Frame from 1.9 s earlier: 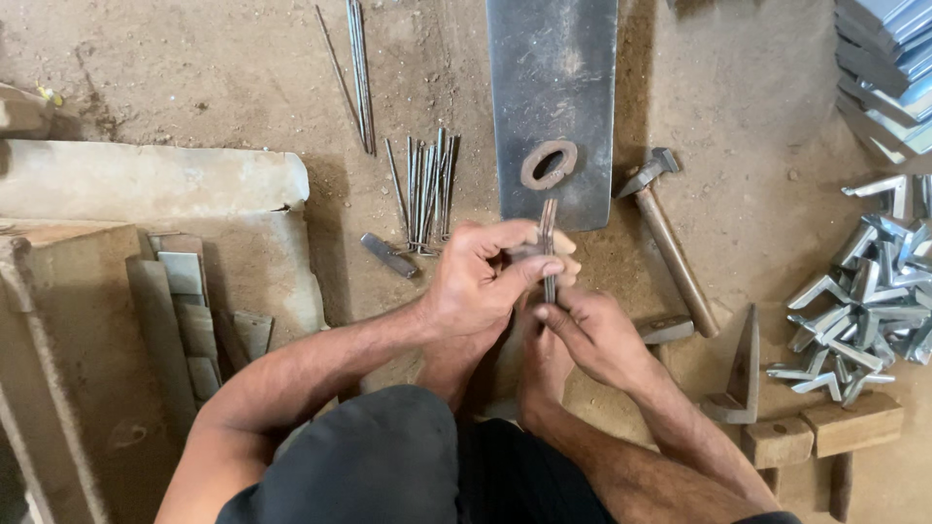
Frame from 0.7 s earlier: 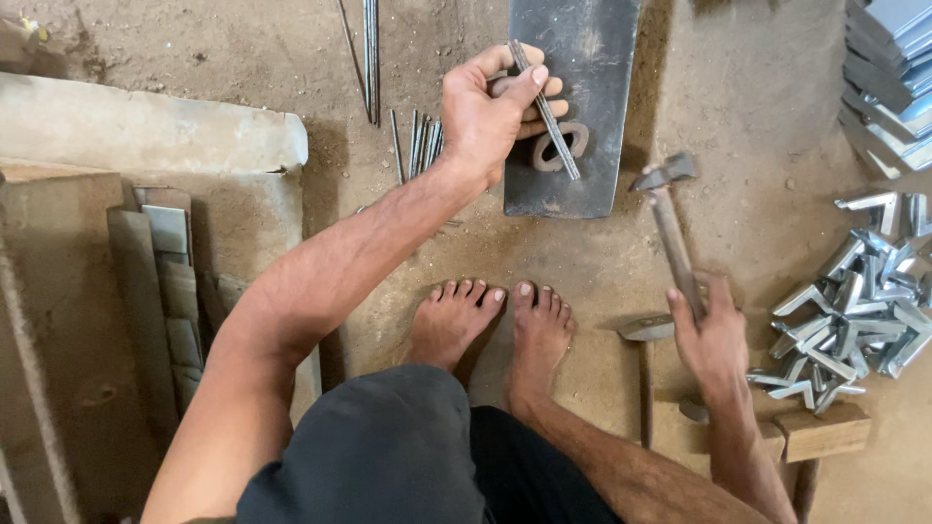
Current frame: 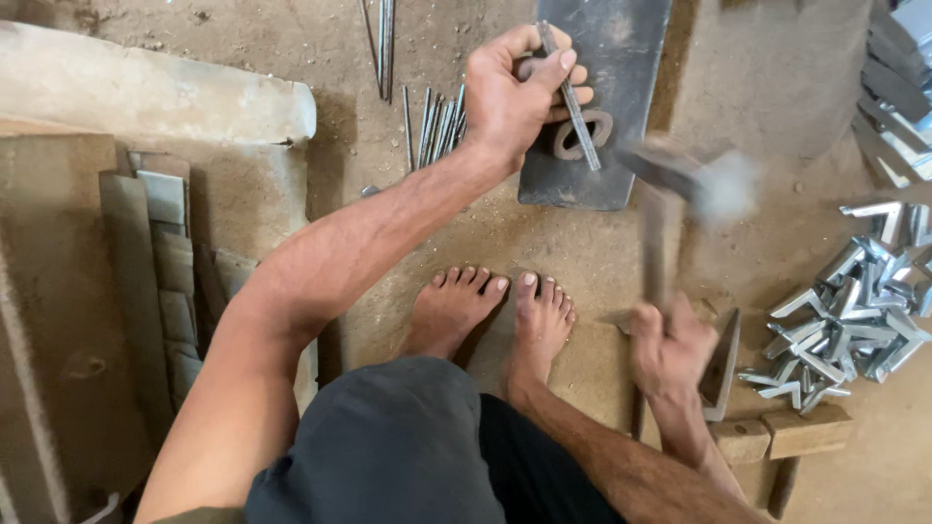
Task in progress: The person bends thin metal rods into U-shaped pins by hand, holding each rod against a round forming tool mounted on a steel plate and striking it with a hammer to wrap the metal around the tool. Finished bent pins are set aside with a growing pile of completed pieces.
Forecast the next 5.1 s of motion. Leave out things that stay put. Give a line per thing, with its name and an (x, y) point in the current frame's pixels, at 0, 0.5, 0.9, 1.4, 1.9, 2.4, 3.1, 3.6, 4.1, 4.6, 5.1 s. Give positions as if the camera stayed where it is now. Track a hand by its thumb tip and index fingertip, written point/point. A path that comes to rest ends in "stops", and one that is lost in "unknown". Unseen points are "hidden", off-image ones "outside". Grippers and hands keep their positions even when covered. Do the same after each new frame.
wooden-handled hammer: (664, 233) (780, 437) (774, 386) (682, 218) (786, 444) (628, 213) (622, 213) (768, 277) (765, 437) (635, 214) (690, 231)
left hand: (568, 54)/(570, 47) (567, 55)/(567, 48) (569, 52)/(570, 49) (574, 57)/(573, 52) (574, 53)/(573, 51) (576, 57)/(576, 61) (582, 61)/(578, 64) (586, 68)/(577, 78) (585, 72)/(575, 82) (590, 72)/(573, 82) (585, 61)/(578, 73)
right hand: (640, 303)/(641, 306) (645, 321)/(653, 309) (635, 308)/(653, 312) (652, 310)/(662, 319) (662, 338)/(668, 329) (633, 286)/(643, 293) (642, 297)/(657, 286) (657, 306)/(657, 303) (722, 360)/(711, 364) (648, 297)/(660, 311) (662, 298)/(671, 310)

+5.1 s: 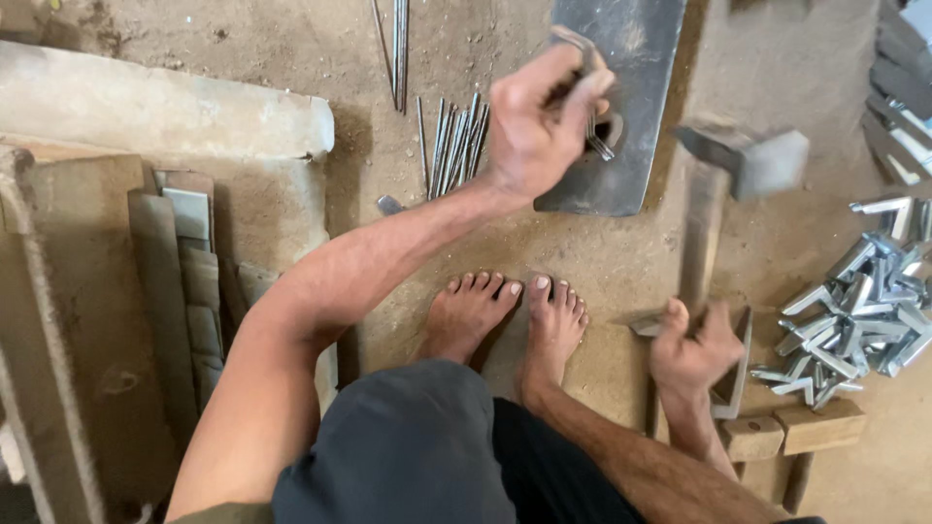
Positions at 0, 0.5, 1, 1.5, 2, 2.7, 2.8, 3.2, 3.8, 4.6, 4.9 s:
bundle of silver metal rods: (593, 95) (605, 34) (604, 40) (604, 43) (604, 51) outside outside (624, 7) outside outside outside
wooden-handled hammer: (705, 233) (711, 194) (690, 176) (658, 162) (717, 208) (690, 233) (691, 231) (713, 239) (646, 158) (682, 225) (678, 225)
left hand: (599, 70)/(592, 82) outside/(595, 10) outside/(606, 11) outside/(616, 3) (633, 6)/(616, 10) outside outside outside outside unknown
right hand: (675, 299)/(684, 310) (673, 270)/(722, 237) (657, 250)/(696, 228) (652, 250)/(694, 220) (678, 273)/(721, 252) (666, 284)/(697, 269) (666, 283)/(696, 272) (681, 292)/(693, 280) (638, 251)/(660, 207) (677, 286)/(702, 266) (665, 294)/(691, 276)

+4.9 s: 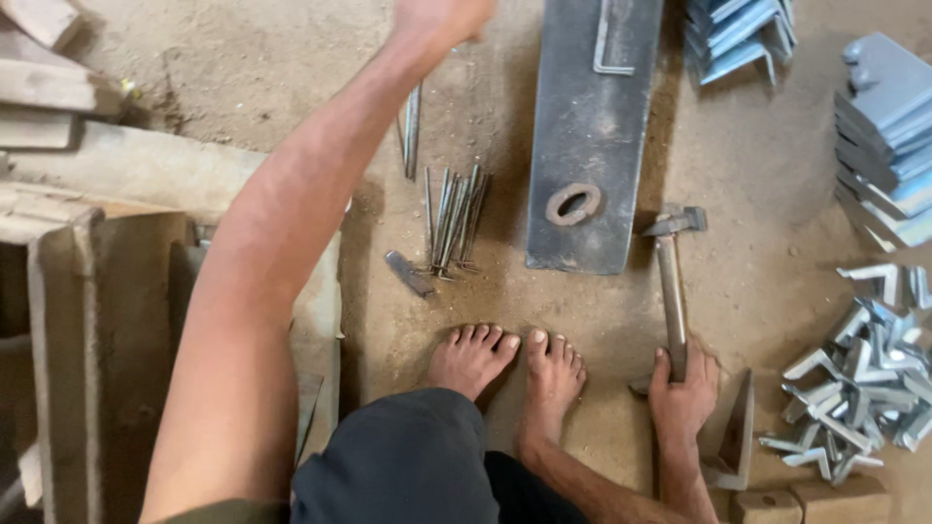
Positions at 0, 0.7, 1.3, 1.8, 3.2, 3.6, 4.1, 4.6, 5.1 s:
wooden-handled hammer: (671, 285) (674, 285) (675, 282) (672, 285) (708, 315) (617, 280) (719, 333) (755, 454) (678, 284)
bundle of longer brownish metal rods: (411, 131) (421, 111) (407, 98) (610, 144) (555, 149) (554, 143) (562, 151) stops
right hand: (662, 352)/(686, 335) (658, 347)/(686, 335) (659, 349)/(686, 340) (659, 347)/(687, 332) (670, 374)/(690, 371) (626, 347)/(639, 355) (635, 368)/(645, 366) (654, 397)/(659, 387) (659, 371)/(668, 376)

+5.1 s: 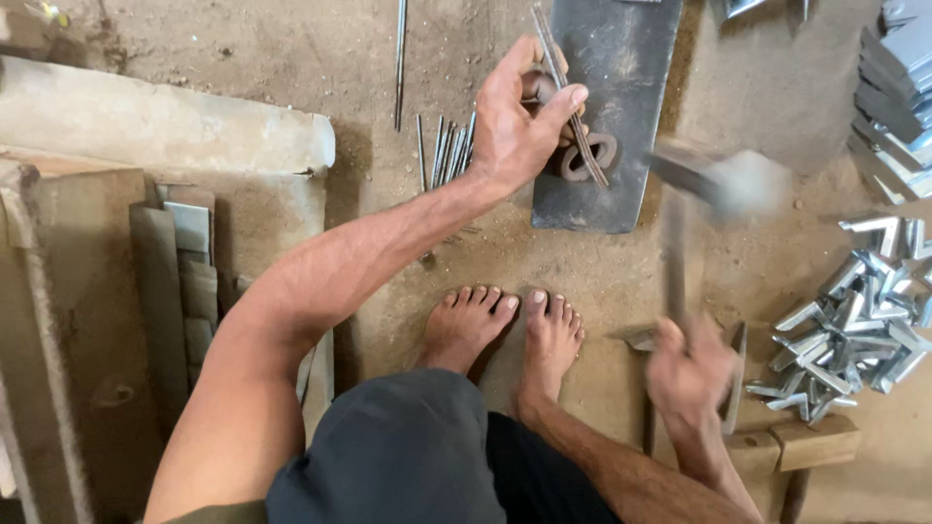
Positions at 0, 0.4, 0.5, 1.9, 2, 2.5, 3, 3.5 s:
wooden-handled hammer: (681, 240) (814, 377) (778, 463) (771, 462) (640, 253) (705, 253) (749, 238) (668, 186)
bundle of longer brownish metal rods: (569, 96) (570, 100) (570, 104) (579, 107) (580, 98) (584, 104) (603, 49) (601, 50)
left hand: (575, 90)/(563, 71) (581, 93)/(565, 75) (581, 93)/(564, 76) (594, 107)/(570, 102) (595, 108)/(570, 105) (594, 102)/(570, 104) (619, 14)/(592, 19) (626, 19)/(609, 10)
right hand: (659, 328)/(668, 333) (651, 329)/(652, 327) (651, 339)/(651, 329) (657, 330)/(655, 311) (646, 322)/(649, 315) (673, 318)/(673, 330) (681, 308)/(716, 302) (648, 287)/(688, 251)

